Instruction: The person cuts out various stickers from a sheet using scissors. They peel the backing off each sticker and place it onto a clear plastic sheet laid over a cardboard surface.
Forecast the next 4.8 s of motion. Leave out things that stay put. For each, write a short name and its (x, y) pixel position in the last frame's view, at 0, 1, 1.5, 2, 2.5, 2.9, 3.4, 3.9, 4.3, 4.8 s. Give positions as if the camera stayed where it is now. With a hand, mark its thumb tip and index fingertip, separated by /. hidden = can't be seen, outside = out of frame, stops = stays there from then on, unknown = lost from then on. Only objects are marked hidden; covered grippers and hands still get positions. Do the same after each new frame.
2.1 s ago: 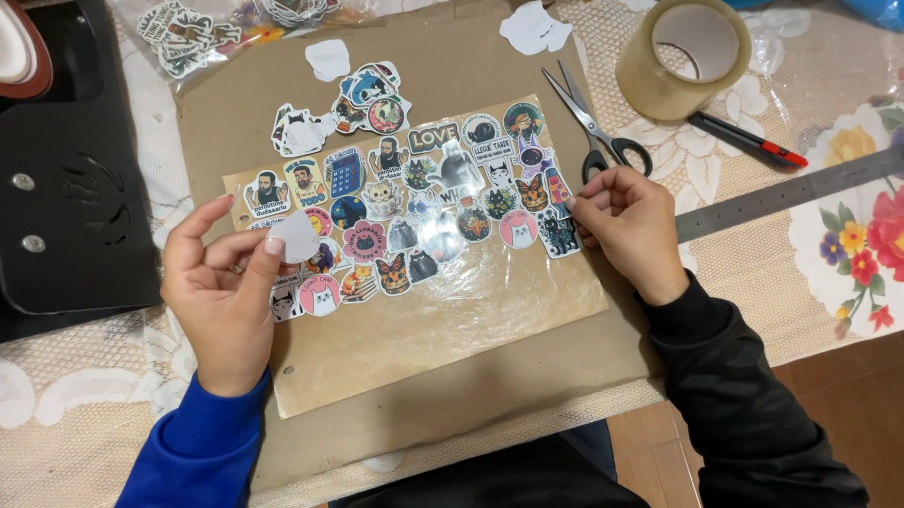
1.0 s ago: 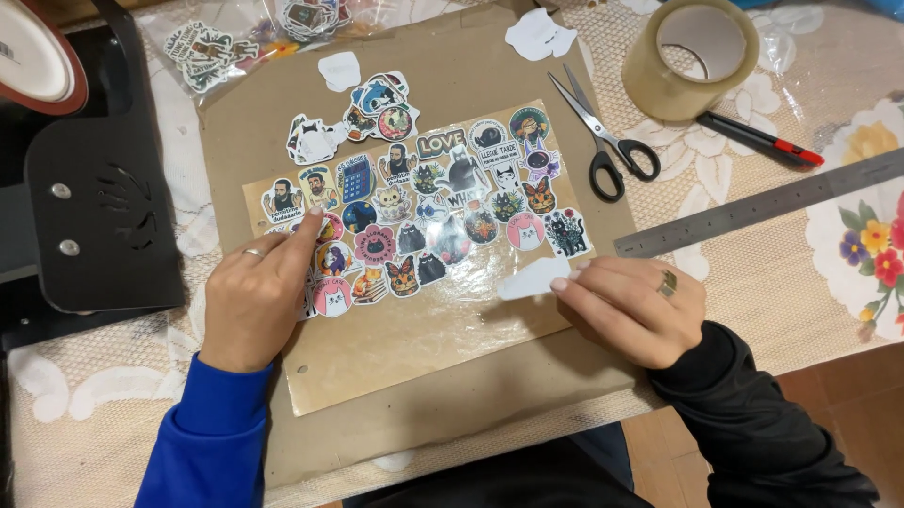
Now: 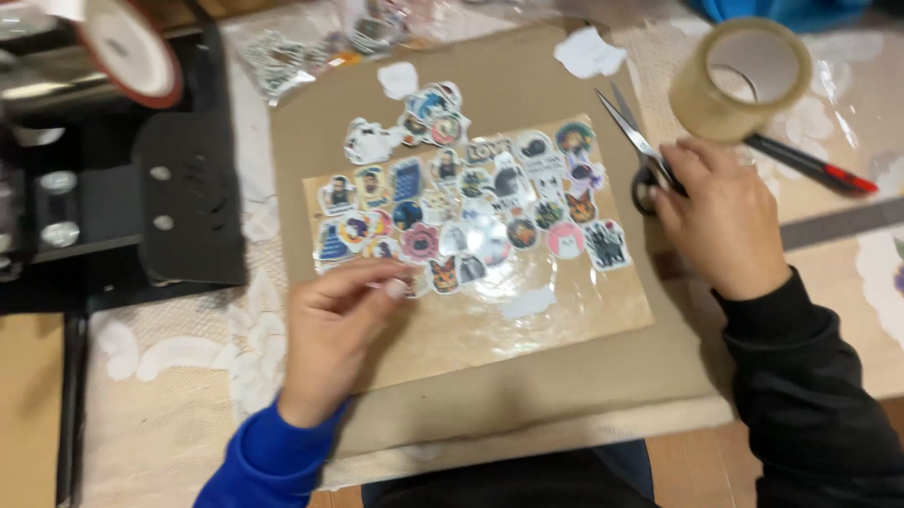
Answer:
black-handled scissors: (647, 152) (520, 370) (517, 361) (531, 363) (518, 397) (520, 405) (686, 191) (705, 181) stops
left hand: (403, 283)/(406, 267) (497, 340)/(506, 326) (499, 325)/(511, 317) (493, 316)/(508, 306) (485, 316)/(499, 281) (495, 324)/(503, 278) (482, 306)/(479, 278) (491, 309)/(489, 300) (504, 325)/(504, 314) (496, 315)/(499, 310)
right hand: (666, 190)/(664, 152) (508, 423)/(528, 350) (503, 413)/(522, 352) (506, 396)/(525, 351) (589, 454)/(535, 420) (617, 452)/(547, 432) (701, 222)/(705, 190) (546, 312)/(539, 281) (533, 305)/(529, 293) (525, 330)/(512, 311)

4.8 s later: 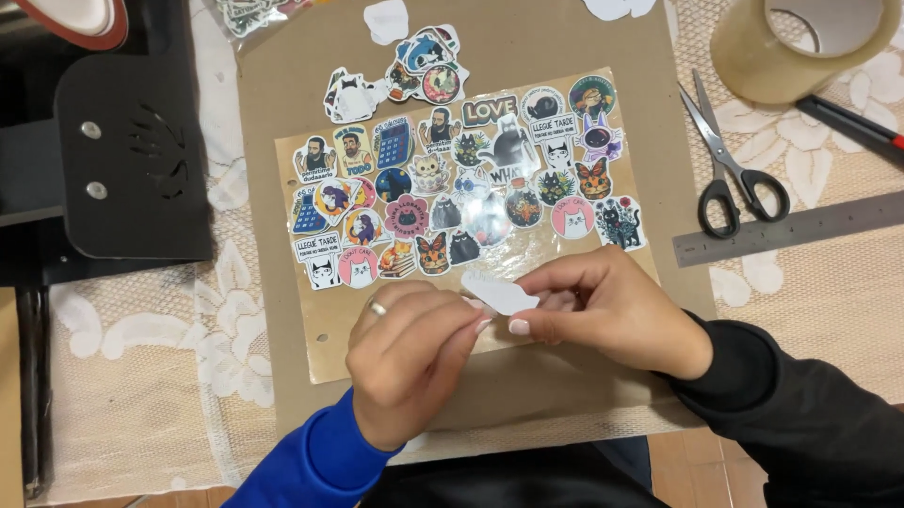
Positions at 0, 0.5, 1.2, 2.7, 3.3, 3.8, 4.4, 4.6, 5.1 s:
lava lamp sticker: (499, 294) (502, 293) (498, 300) (607, 279) (701, 232) (569, 375) (558, 211) (586, 134) (573, 136)
left hand: (475, 317)/(479, 310) (483, 317)/(484, 311) (491, 315)/(484, 310) (518, 362)/(507, 343) (521, 364)/(504, 341) (512, 328)/(502, 318) (537, 210)/(546, 208) (567, 141)/(579, 141) (566, 151)/(572, 157)
right hand: (513, 328)/(500, 304) (503, 327)/(494, 304) (507, 318)/(491, 317) (569, 288)/(646, 314) (679, 195)/(692, 184) (569, 390)/(609, 392) (611, 246)/(619, 189) (611, 248)/(620, 200) (619, 223)/(624, 211)

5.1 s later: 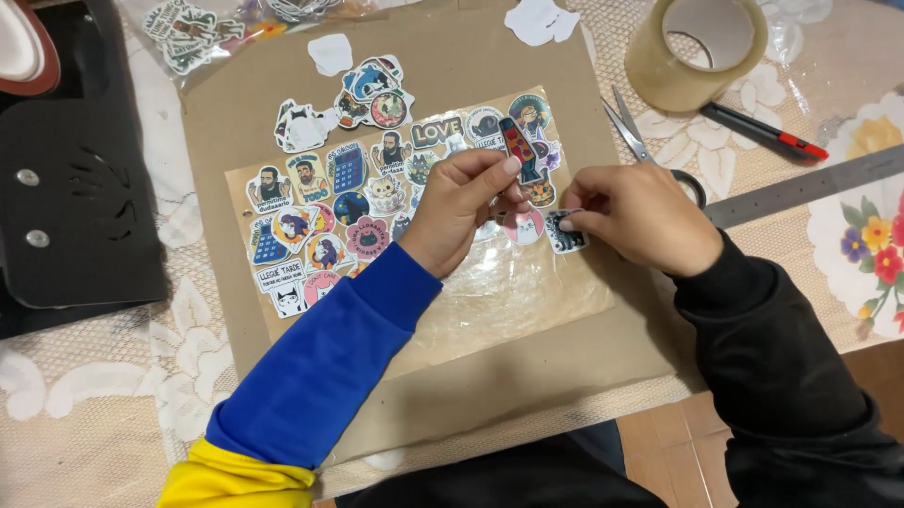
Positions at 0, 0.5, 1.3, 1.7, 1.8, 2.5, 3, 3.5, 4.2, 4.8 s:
lava lamp sticker: (518, 151) (541, 161) (543, 167) (551, 166) (549, 164) (550, 166) (570, 185) (571, 187) (562, 184) (564, 183)
black cat with flowers sticker: (565, 231) (608, 235) (610, 256) stops
left hand: (516, 163)/(521, 168) (526, 177)/(521, 177) (535, 186)/(527, 185) (539, 191)/(535, 188) (539, 191)/(535, 188) (539, 192)/(535, 187) (555, 214)/(549, 208) (532, 184)/(533, 183) stops
right hand: (570, 225)/(573, 214) (609, 230)/(602, 209) (594, 216)/(596, 200) (573, 232)/(572, 210) (571, 234)/(573, 216) (593, 182)/(589, 193) (566, 188)/(599, 137) (569, 172)/(595, 129) (567, 172)/(595, 130) (567, 199)/(587, 137)

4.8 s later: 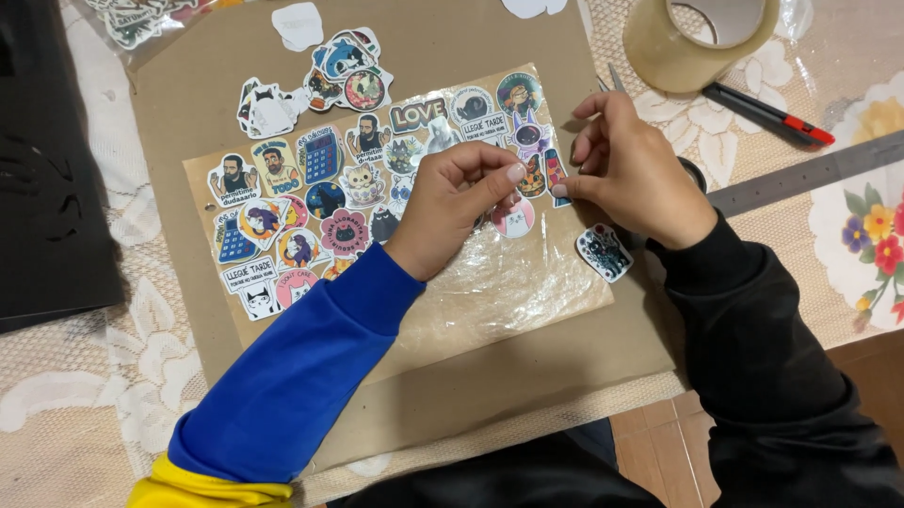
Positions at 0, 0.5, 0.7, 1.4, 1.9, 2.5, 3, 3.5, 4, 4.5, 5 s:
black cat with flowers sticker: (605, 253) (605, 253) (612, 259) (570, 232) (588, 235) (576, 231) (583, 201) (557, 225) stops
left hand: (520, 173)/(524, 171) (515, 165)/(524, 169) (518, 176)/(521, 169) (538, 228)/(516, 250) (552, 238)/(533, 276) (550, 245)/(527, 280) (522, 199)/(539, 240) (507, 195)/(522, 201) (525, 248)/(550, 236) (535, 261)/(549, 232) (535, 266)/(547, 225)
right hand: (559, 190)/(580, 122) (616, 274)/(588, 204) (618, 254)/(594, 201) (597, 289)/(607, 298) (570, 261)/(590, 257) (588, 252)/(573, 244) (593, 204)/(606, 200) (564, 198)/(559, 154) (558, 200)/(553, 153) (557, 202)/(548, 159) (589, 195)/(588, 188)

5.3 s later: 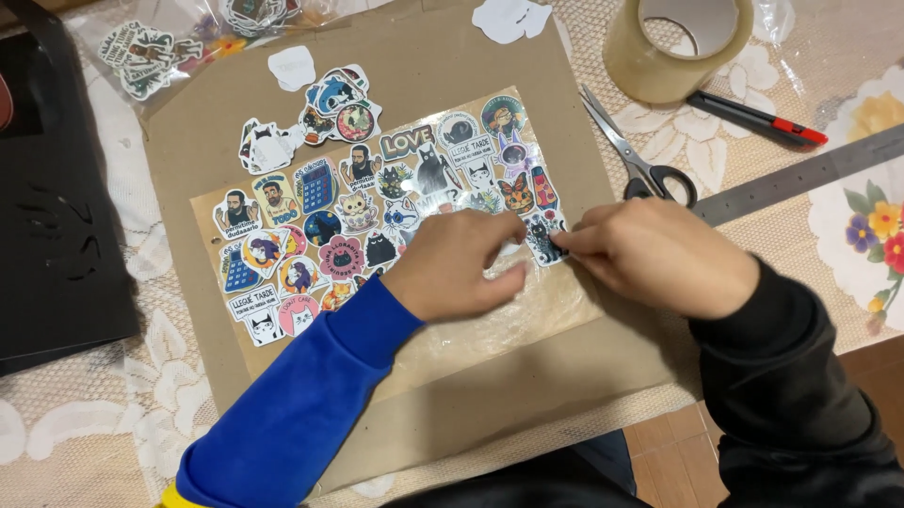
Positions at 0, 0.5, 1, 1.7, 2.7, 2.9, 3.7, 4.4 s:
black cat with flowers sticker: (547, 237) (547, 241) (535, 258) stops
book stack sticker: (292, 68) (292, 68) (292, 68) (292, 68) (296, 70) (278, 63) (336, 301) (332, 371)
left hand: (523, 264)/(508, 252) (509, 216)/(495, 228) (486, 197)/(523, 236) (440, 154)/(496, 191) (295, 91)/(283, 47) (285, 75)/(277, 70) (192, 351)/(257, 315) outside/(254, 466)
right hand: (581, 257)/(560, 248) (577, 267)/(555, 247) (508, 255)/(509, 244) (519, 244)/(517, 240) (530, 228)/(529, 206) (525, 222)/(524, 192) (387, 249)/(375, 113) (389, 453)/(383, 392)

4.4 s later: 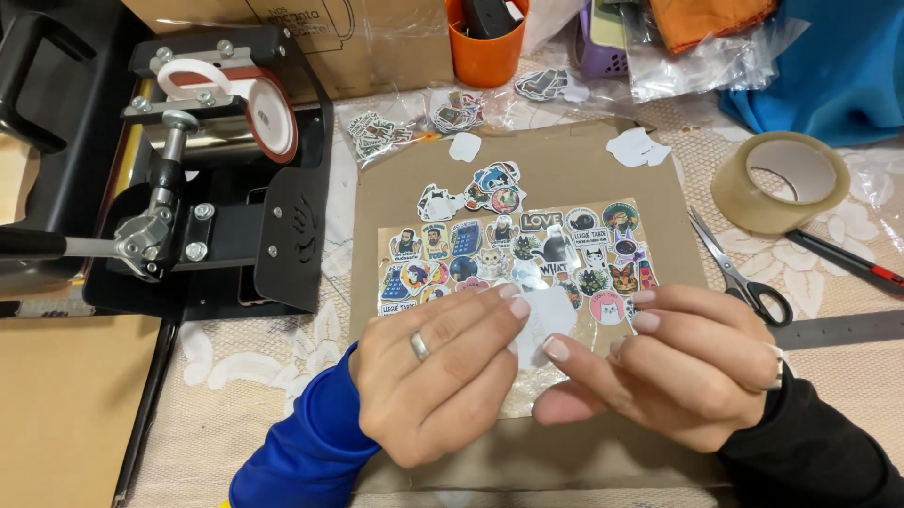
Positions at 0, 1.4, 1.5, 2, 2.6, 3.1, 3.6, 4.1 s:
book stack sticker: (541, 325) (534, 257) (533, 258) (578, 312) (588, 323) stops
left hand: (509, 373)/(504, 355) (516, 275)/(513, 263) (519, 278)/(515, 268) (530, 346)/(512, 348) (552, 356)/(547, 340) (558, 396)/(571, 328) (563, 410)/(573, 330) (577, 394)/(579, 328)
right hand: (542, 406)/(559, 353) (566, 252)/(574, 239) (568, 256)/(572, 242) (598, 299)/(591, 295) (605, 310)/(598, 304) (595, 315)/(590, 302) (602, 303)/(597, 293) (608, 300)/(605, 294)

